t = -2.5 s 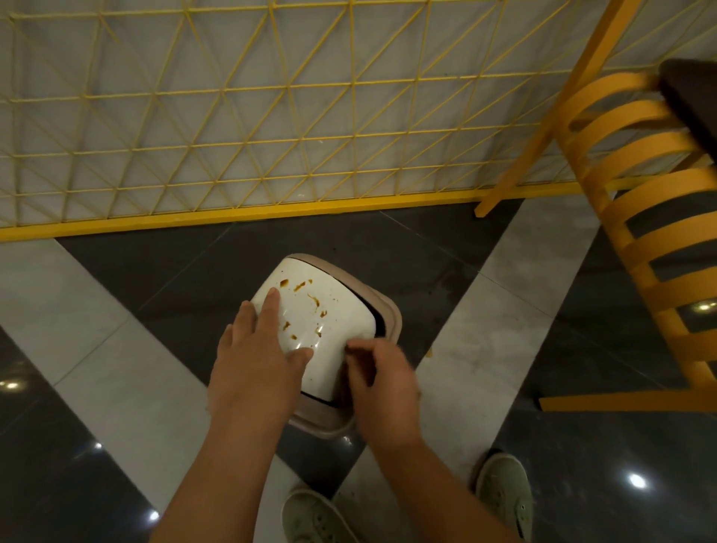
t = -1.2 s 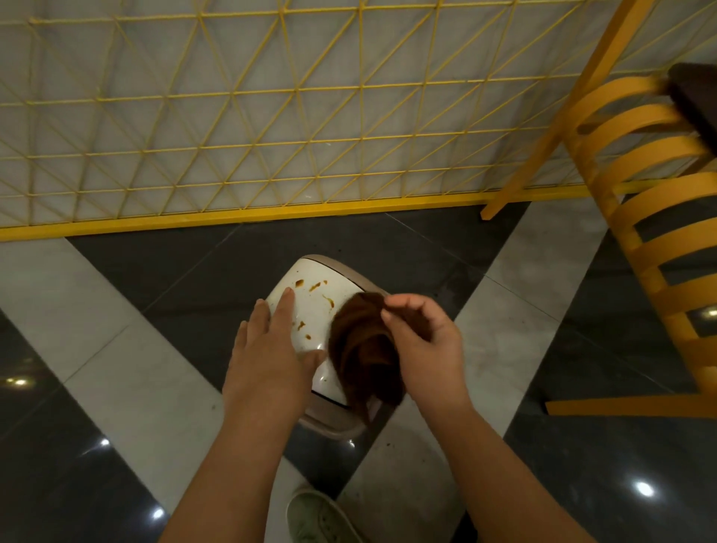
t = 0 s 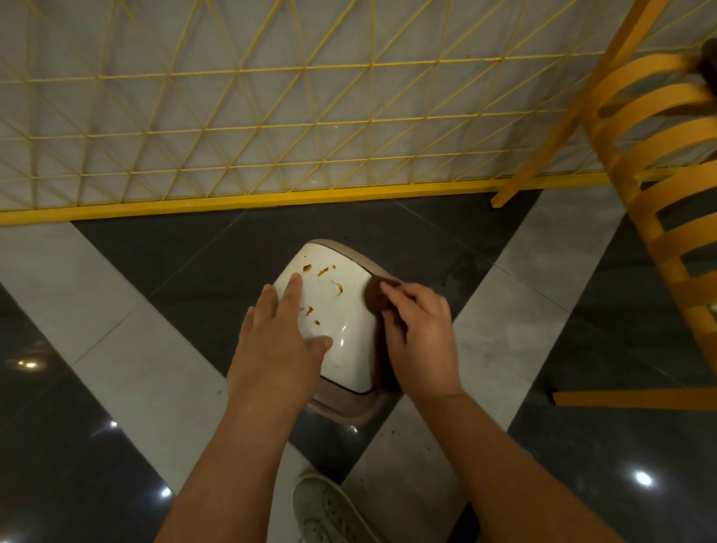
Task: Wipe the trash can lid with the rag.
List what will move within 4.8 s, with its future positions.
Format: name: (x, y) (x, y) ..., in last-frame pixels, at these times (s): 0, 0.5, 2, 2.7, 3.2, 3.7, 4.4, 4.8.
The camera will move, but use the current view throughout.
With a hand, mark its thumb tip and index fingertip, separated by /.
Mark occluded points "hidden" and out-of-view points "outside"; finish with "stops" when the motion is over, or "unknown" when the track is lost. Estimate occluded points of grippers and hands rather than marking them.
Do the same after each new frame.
small beige trash can with white swing lid: (327, 328) (342, 323) (344, 327) (345, 329) (348, 329) (352, 318) (354, 329) (353, 330)
dark brown rag: (382, 319) (345, 351) (418, 356) (412, 415) (440, 358) (433, 321) (419, 317) (394, 312)
left hand: (326, 331)/(289, 269) (326, 330)/(290, 268) (323, 329)/(291, 268) (325, 329)/(295, 267) (326, 330)/(301, 263) (329, 323)/(279, 261) (335, 349)/(307, 271) (334, 353)/(307, 272)
right hand: (389, 314)/(387, 285) (354, 376)/(341, 343) (419, 371)/(410, 339) (403, 394)/(395, 365) (455, 343)/(452, 308) (431, 290)/(429, 264) (421, 301)/(422, 270) (392, 303)/(391, 273)

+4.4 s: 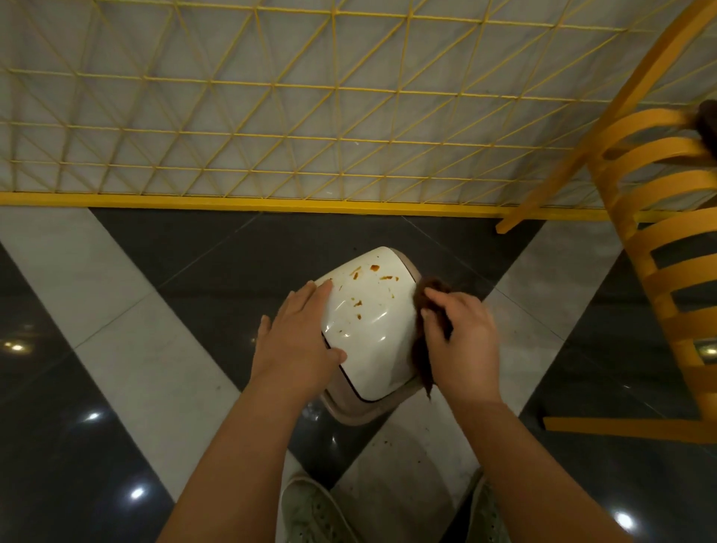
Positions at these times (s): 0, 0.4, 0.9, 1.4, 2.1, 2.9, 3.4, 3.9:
small beige trash can with white swing lid: (365, 333) (364, 333) (367, 332) (371, 332) (367, 333) (370, 334) (377, 337) (375, 364)
dark brown rag: (427, 327) (404, 321) (373, 321) (358, 321) (399, 325) (379, 329) (424, 316) (433, 396)
left hand: (346, 350)/(326, 274) (345, 354)/(326, 276) (345, 349)/(326, 274) (343, 352)/(326, 277) (346, 360)/(330, 279) (352, 350)/(333, 275) (335, 349)/(299, 261) (361, 318)/(345, 276)
right hand: (430, 312)/(433, 284) (403, 312)/(404, 284) (367, 350)/(362, 310) (355, 359)/(347, 321) (403, 298)/(391, 274) (371, 336)/(353, 292) (432, 264)/(412, 253) (453, 350)/(440, 325)

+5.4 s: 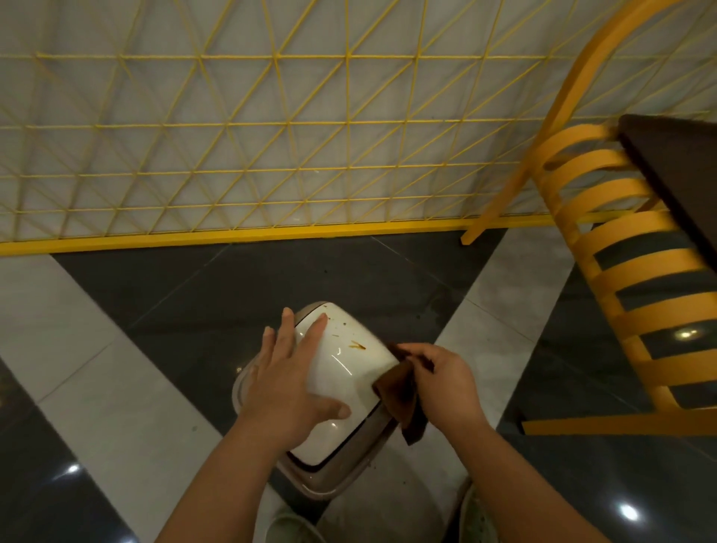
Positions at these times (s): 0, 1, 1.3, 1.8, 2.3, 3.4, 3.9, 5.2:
small beige trash can with white swing lid: (325, 394) (312, 379) (306, 378) (303, 379) (302, 380) (297, 378) (299, 374) (282, 380)
dark brown rag: (402, 394) (377, 389) (349, 369) (356, 404) (358, 415) (360, 403) (356, 375) (343, 408)
left hand: (349, 405)/(318, 308) (347, 395)/(299, 314) (346, 393)/(301, 313) (341, 398)/(303, 314) (335, 403)/(304, 314) (331, 406)/(305, 312) (327, 406)/(302, 312) (317, 410)/(300, 316)
right hand: (414, 356)/(392, 343) (374, 377)/(362, 356) (351, 387)/(337, 370) (346, 370)/(332, 354) (360, 379)/(346, 363) (361, 355)/(347, 341) (354, 345)/(342, 332) (350, 372)/(346, 352)

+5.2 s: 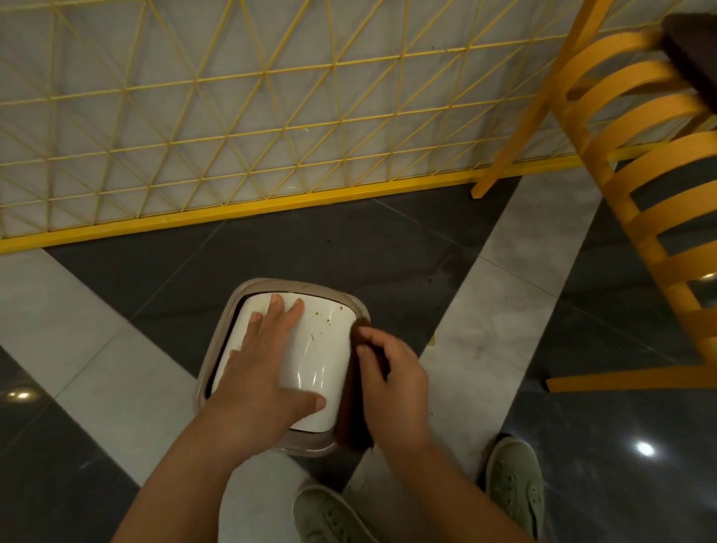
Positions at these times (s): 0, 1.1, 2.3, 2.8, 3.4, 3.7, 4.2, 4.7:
dark brown rag: (356, 386) (364, 377) (346, 458) (343, 471) (352, 366) (329, 343) (335, 390) (363, 399)
right hand: (361, 347)/(355, 327) (371, 322)/(366, 307) (345, 426)/(336, 398) (339, 447)/(328, 430) (349, 369)/(342, 351) (330, 352)/(319, 334) (334, 368)/(324, 346) (371, 347)/(363, 334)

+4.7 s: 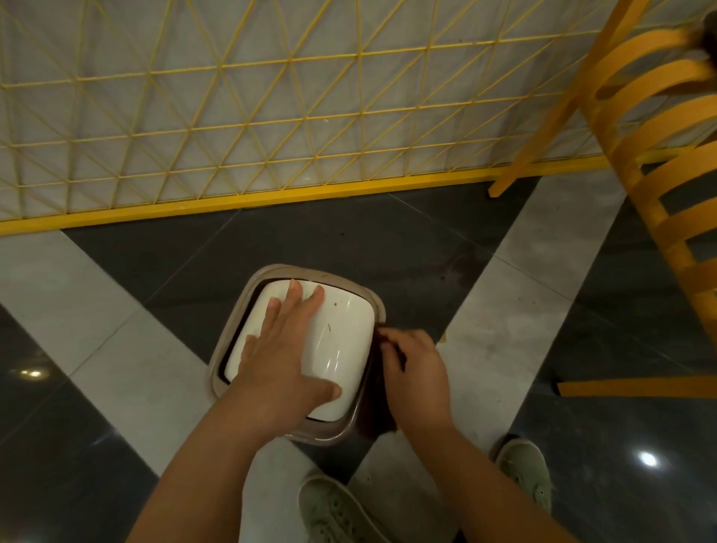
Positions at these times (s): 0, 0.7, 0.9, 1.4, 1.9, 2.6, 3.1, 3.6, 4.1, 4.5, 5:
small beige trash can with white swing lid: (299, 352) (299, 352) (298, 351) (293, 353) (294, 355) (296, 380) (293, 367) (299, 362) (303, 360) (302, 359) (315, 350)
dark brown rag: (376, 392) (380, 353) (373, 410) (333, 346) (327, 344) (391, 381) (363, 413) (365, 413) (372, 382) (336, 375) (372, 392)
left hand: (344, 384)/(317, 281) (345, 382)/(317, 279) (346, 381)/(316, 279) (347, 375)/(311, 276) (342, 376)/(313, 279) (292, 416)/(231, 356) (307, 402)/(233, 315) (317, 394)/(237, 309) (319, 393)/(245, 307) (320, 393)/(246, 305) (313, 376)/(220, 292)
right hand: (386, 340)/(379, 326) (386, 300)/(377, 289) (378, 361)/(373, 340) (333, 366)/(319, 345) (325, 365)/(311, 346) (381, 326)/(368, 316) (358, 399)/(350, 368) (378, 364)/(368, 341) (373, 329)/(363, 310) (315, 354)/(305, 328) (370, 334)/(360, 315)

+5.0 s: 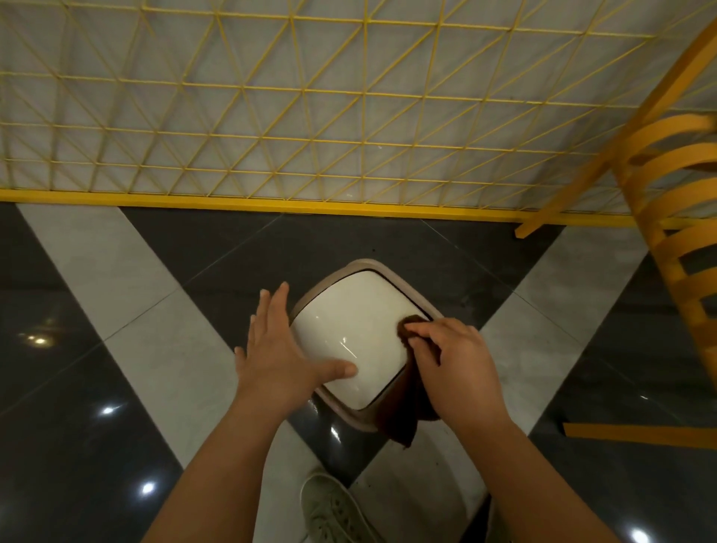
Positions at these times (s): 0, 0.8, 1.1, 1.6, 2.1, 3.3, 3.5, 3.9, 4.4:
small beige trash can with white swing lid: (361, 341) (381, 341) (384, 336) (386, 334) (379, 332) (394, 333) stops
dark brown rag: (408, 386) (397, 354) (413, 374) (401, 352) (407, 318) (397, 353) (402, 348) (438, 381) (441, 348)
left hand: (357, 364)/(285, 278) (359, 364)/(332, 280) (367, 351)/(335, 277) (382, 362)/(332, 280) (382, 365)/(329, 280) (351, 300)/(344, 272) (352, 296)/(349, 272) (388, 322)/(349, 274) (390, 322)/(352, 272)
right hand: (413, 334)/(405, 317) (383, 387)/(385, 351) (412, 332)/(409, 309) (401, 363)/(389, 339) (408, 289)/(393, 272) (394, 412)/(364, 392) (369, 414)/(347, 379) (449, 358)/(435, 338) (444, 316)/(440, 296)

